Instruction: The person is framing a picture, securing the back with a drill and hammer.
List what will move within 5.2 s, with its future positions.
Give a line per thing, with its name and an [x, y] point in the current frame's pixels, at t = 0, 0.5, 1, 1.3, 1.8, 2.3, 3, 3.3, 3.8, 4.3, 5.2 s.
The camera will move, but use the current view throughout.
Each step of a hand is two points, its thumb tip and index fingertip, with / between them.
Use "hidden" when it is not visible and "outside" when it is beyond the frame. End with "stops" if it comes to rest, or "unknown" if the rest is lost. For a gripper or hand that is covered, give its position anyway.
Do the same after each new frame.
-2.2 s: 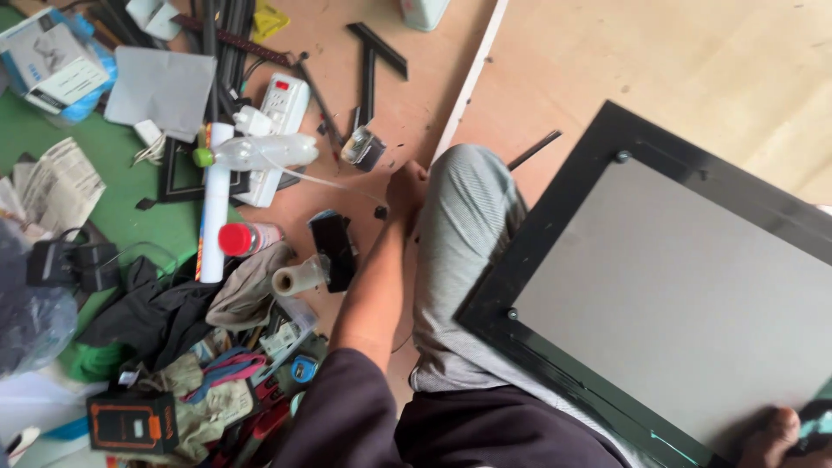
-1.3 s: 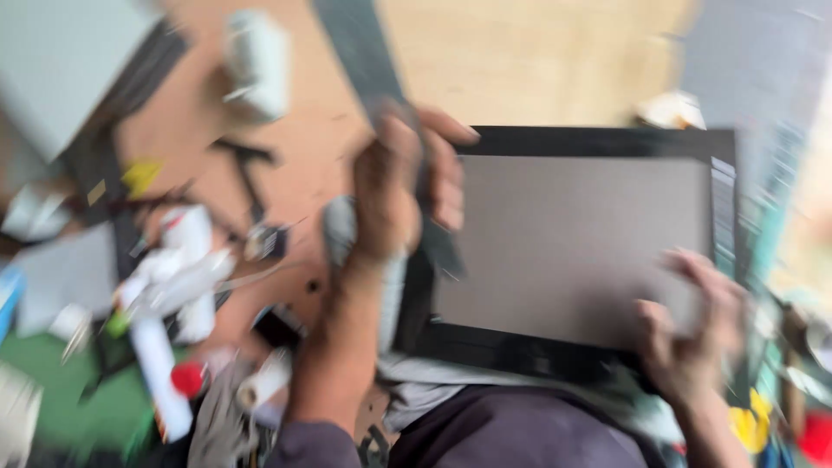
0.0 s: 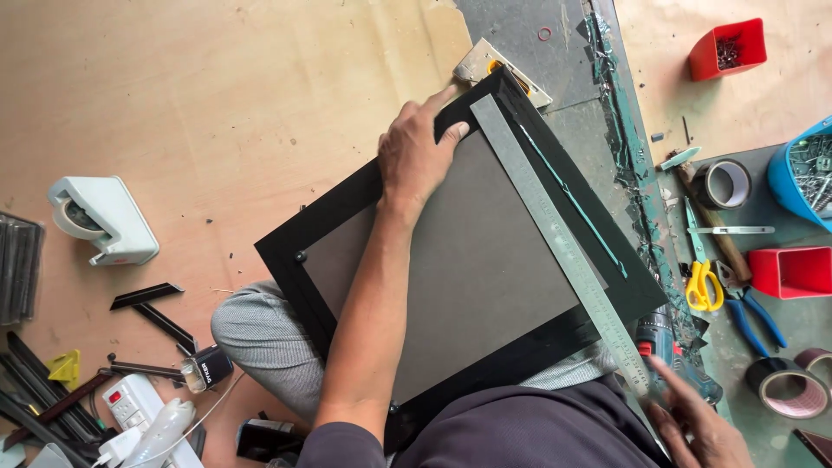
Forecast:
black picture frame: [462, 266] [449, 263] [442, 257] [445, 254] [436, 259] [439, 262] [445, 245] [437, 254] [432, 253] [432, 261] [418, 248]
long steel ruler: [572, 260] [564, 267] [573, 270] [575, 257] [580, 283] [580, 286] [574, 278] [572, 275] [569, 275] [575, 281] [543, 234]
thin dark nail: [685, 130] [685, 130] [685, 130] [685, 130] [685, 130] [667, 126] [634, 330] [635, 326] [637, 319] [606, 276] [550, 200]
left hand: [466, 128]/[451, 91] [480, 137]/[471, 101] [495, 135]/[482, 100] [505, 154]/[485, 93] [500, 159]/[479, 101] [490, 165]/[466, 106] [494, 165]/[472, 109] [495, 163]/[472, 110] [494, 162]/[468, 116] [499, 164]/[471, 116] [498, 162]/[457, 126]
right hand: [653, 412]/[665, 359] [656, 414]/[657, 376] [654, 420]/[653, 377] [662, 408]/[660, 363] [719, 172]/[717, 169] [667, 139]/[673, 138] [658, 331]/[652, 337] [641, 336]/[648, 341] [641, 334]/[647, 337] [615, 247]/[621, 241] [560, 213]/[564, 218]

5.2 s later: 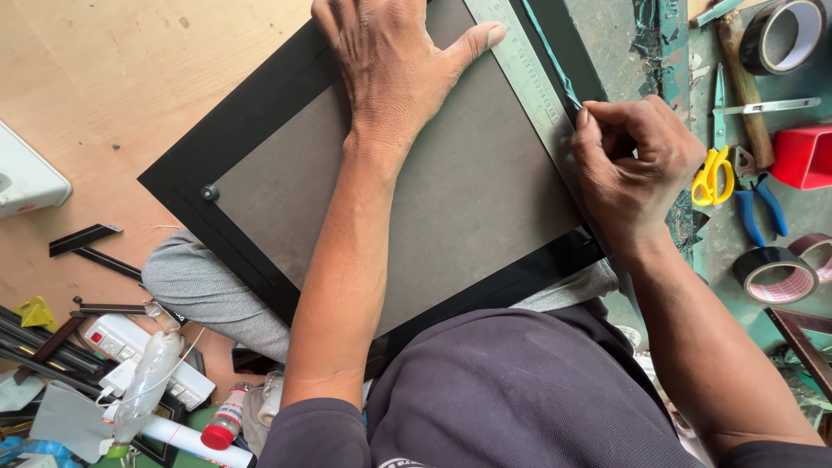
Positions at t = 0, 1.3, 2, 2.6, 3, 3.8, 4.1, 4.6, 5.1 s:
black picture frame: [397, 175] [399, 177] [398, 175] [421, 177] [422, 184] [425, 176] [429, 178] [432, 185] [441, 168]
long steel ruler: [559, 143] [551, 142] [548, 134] [594, 212] [579, 207] [644, 14] outside outside outside
right hand: [586, 115]/[591, 123] [584, 109]/[590, 121] [585, 111]/[589, 124] [691, 259]/[689, 266] [647, 283]/[648, 283] [669, 127]/[661, 135] [672, 60]/[674, 66] [641, 53]/[654, 48] outside

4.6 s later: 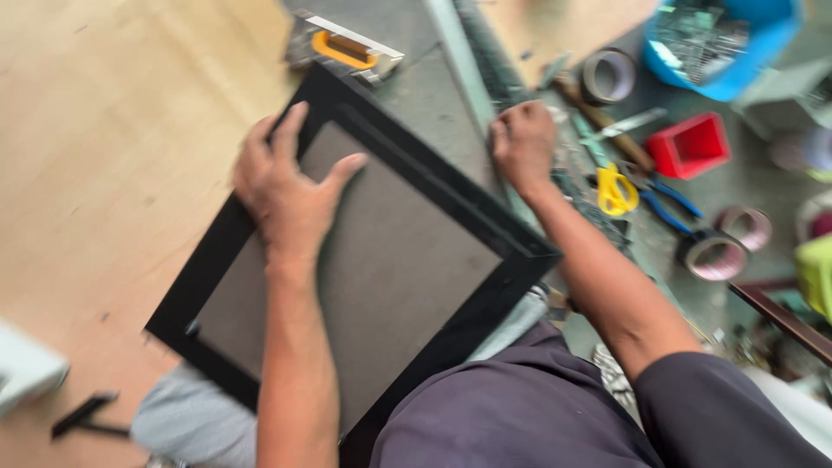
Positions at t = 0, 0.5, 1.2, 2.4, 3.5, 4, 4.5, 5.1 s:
black picture frame: [348, 286] [344, 268] [346, 239] [346, 225] [346, 251] [331, 275] stops
long steel ruler: [468, 85] [469, 56] stops
metal ring hanger: hidden hidden hidden outside [526, 184] [388, 216] [384, 227] [381, 241]
left hand: [362, 162]/[300, 107] [366, 161]/[303, 103] [367, 147]/[309, 97] [364, 140]/[301, 90] [405, 198]/[379, 163] [386, 228]/[384, 216] [379, 227]/[376, 217] [375, 249]/[376, 228]
right hand: [497, 123]/[504, 117] outside outside outside [549, 200]/[548, 187] [400, 229]/[398, 209] [393, 238]/[385, 221] [385, 259]/[388, 247]

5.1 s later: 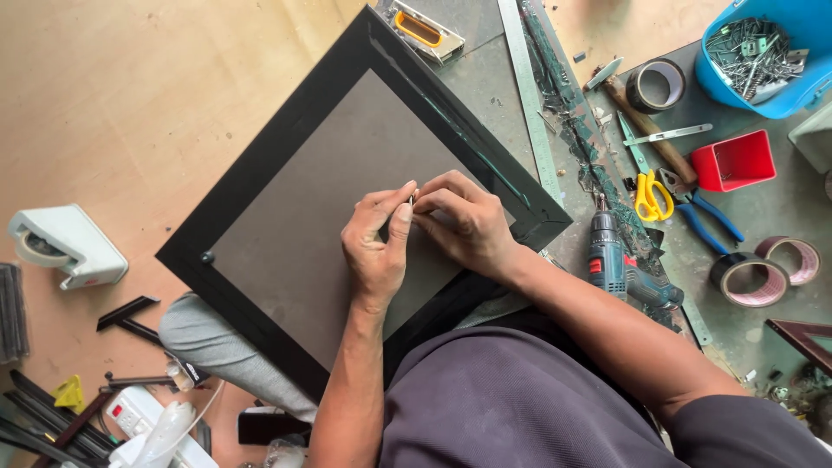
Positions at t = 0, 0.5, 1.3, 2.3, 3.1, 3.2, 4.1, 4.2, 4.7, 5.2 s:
black picture frame: [364, 227] [364, 227] [370, 256] [381, 237] [371, 225] [370, 225] [347, 252] [344, 246] [345, 235] [346, 235]
metal ring hanger: [413, 199] [420, 222] [476, 131] [429, 108] [427, 112] stops
left hand: [406, 204]/[411, 186] [415, 225]/[407, 202] [305, 164]/[244, 149] [313, 154]/[264, 141] [429, 117]/[417, 95] [428, 118]/[418, 97] [422, 126]/[410, 103] [421, 126]/[409, 104] [415, 123]/[407, 104] [420, 125]/[412, 109]
right hand: [415, 218]/[418, 206] [428, 231]/[427, 218] [481, 130]/[482, 127] [433, 105]/[439, 98] [428, 110]/[434, 103] [428, 111]/[434, 104] [426, 116]/[428, 106] [424, 118]/[427, 107] [751, 4]/[740, 1] [753, 85]/[759, 73]

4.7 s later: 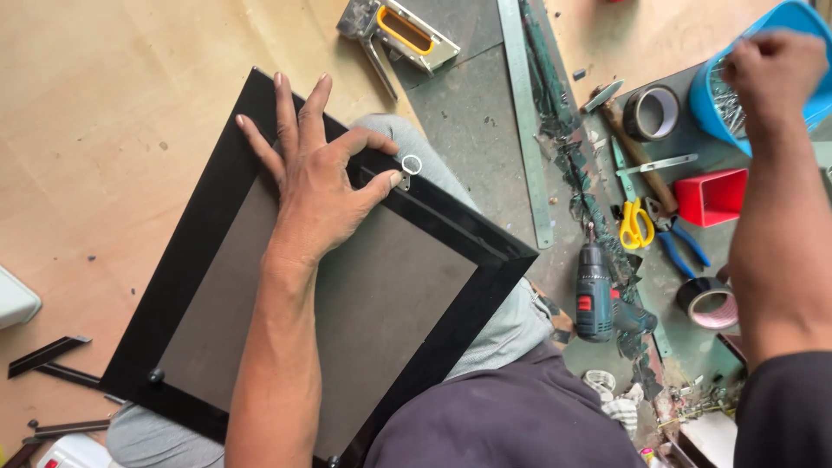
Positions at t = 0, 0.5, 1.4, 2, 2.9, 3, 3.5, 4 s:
black picture frame: [312, 299] [323, 295] [308, 304] [302, 299] [298, 308] stops
metal ring hanger: [407, 172] [410, 173] [408, 174] [397, 177] [393, 186] [396, 185] [404, 182] [402, 164]
left hand: [402, 183]/[392, 162] [406, 185]/[397, 165] [400, 186]/[393, 164] [391, 180]/[397, 171] stops
right hand: [740, 57]/[731, 51] [719, 125]/[726, 114] [765, 102]/[767, 89] [539, 110]/[542, 109] [403, 187]/[405, 183] [404, 188]/[406, 183] [406, 192]/[402, 190] [407, 190]/[389, 173]

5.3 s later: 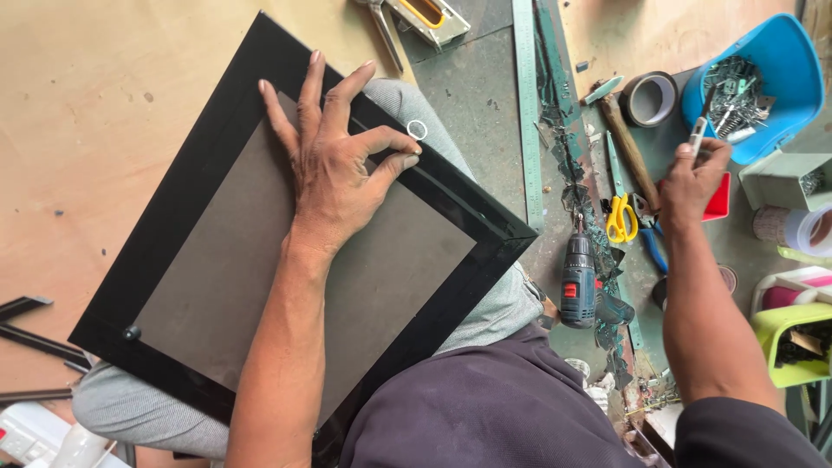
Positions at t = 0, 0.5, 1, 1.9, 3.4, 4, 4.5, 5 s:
black picture frame: [299, 266] [298, 274] [302, 274] [296, 265] [298, 279] [306, 287] [285, 299] [281, 289]
wooden-handled hammer: [629, 149] [629, 149] [618, 132] [513, 182] [530, 213] stops
metal ring hanger: [415, 135] [413, 136] [413, 138] [409, 139] [408, 148] [414, 148] [402, 146] [400, 151]
white utility knife: [697, 137] [693, 138] hidden hidden hidden [617, 242] stops
empty red plastic container: [716, 198] [716, 198] [710, 195] [689, 208] stops
left hand: [415, 158]/[411, 158] [415, 161]/[408, 161] [414, 161]/[409, 155] [412, 157]/[404, 159] [402, 148]/[407, 137] [398, 163]/[407, 148] stops
right hand: [685, 151]/[694, 147] [695, 146]/[670, 153] [630, 161]/[641, 142] [539, 188]/[536, 163] [545, 192]/[549, 176] [412, 175]/[415, 160] [402, 169]/[403, 163] [541, 129]/[545, 128]

